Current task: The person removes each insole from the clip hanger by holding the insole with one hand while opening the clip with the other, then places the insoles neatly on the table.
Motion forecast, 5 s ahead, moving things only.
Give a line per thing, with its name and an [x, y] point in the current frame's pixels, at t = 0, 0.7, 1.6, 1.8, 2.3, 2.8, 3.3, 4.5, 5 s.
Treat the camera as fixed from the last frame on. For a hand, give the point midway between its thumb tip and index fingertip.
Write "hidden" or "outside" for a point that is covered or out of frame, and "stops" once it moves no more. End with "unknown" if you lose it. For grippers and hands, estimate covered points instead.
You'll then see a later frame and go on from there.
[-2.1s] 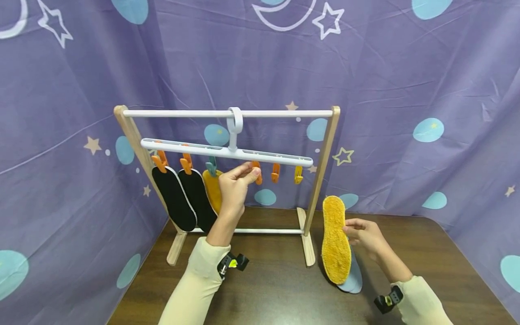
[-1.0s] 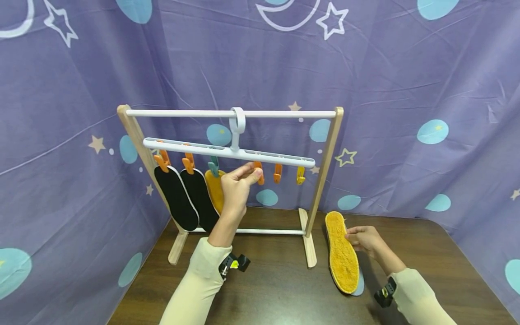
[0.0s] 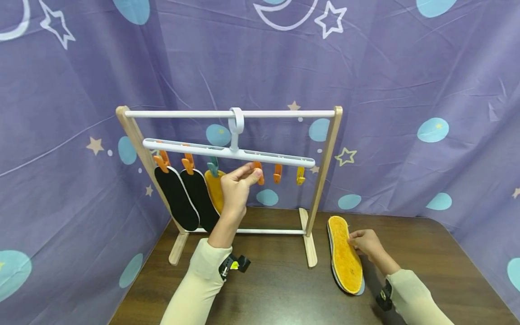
left hand: [253, 167] [254, 167] [255, 168] [255, 168] [255, 168] [255, 169] [257, 169] [258, 169] [221, 167]
right hand: [343, 241] [343, 242] [342, 243] [342, 244] [343, 245] [345, 246] [345, 246] [343, 243] [331, 234]

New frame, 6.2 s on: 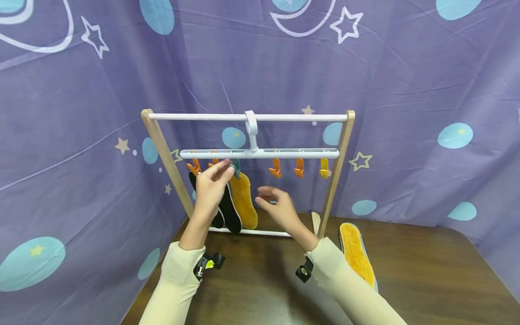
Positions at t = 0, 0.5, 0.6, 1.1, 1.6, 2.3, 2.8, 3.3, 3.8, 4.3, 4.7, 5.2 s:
yellow fleece insole: [244, 200] [248, 211] [248, 214] stops
right hand: [251, 194] [243, 201] [244, 203] [244, 208] [245, 207] stops

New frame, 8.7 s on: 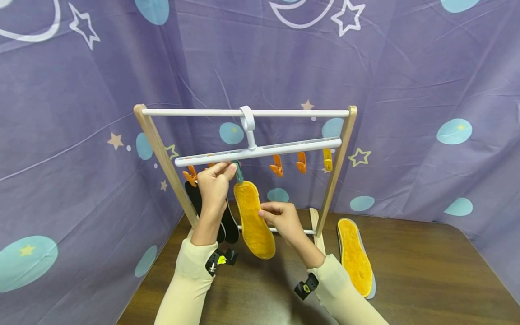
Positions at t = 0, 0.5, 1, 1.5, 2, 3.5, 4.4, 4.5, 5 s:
yellow fleece insole: [253, 219] [260, 221] [272, 222] [286, 223] [303, 226] [356, 245] [355, 255] stops
right hand: [252, 210] [258, 211] [271, 211] [286, 212] [303, 216] [354, 229] [353, 241] stops

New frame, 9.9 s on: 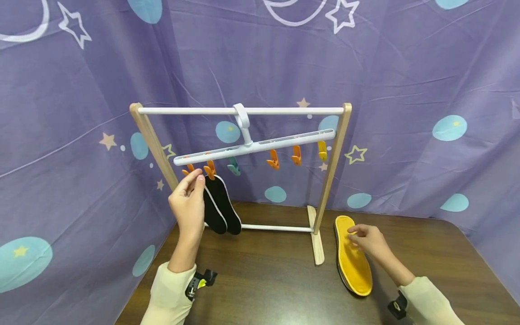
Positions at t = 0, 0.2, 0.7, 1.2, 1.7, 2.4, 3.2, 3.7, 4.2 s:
black insole: [223, 204] [223, 204] [223, 204] [223, 204] [223, 204] [220, 216] [223, 220] [226, 222] [232, 221]
left hand: [195, 173] [197, 170] [202, 163] [204, 166] [204, 171] [198, 172] [201, 171] [204, 171] [206, 171]
right hand: [342, 235] [333, 235] [312, 236] [285, 228] [256, 221] [224, 212] [225, 207] [227, 208] [229, 209]

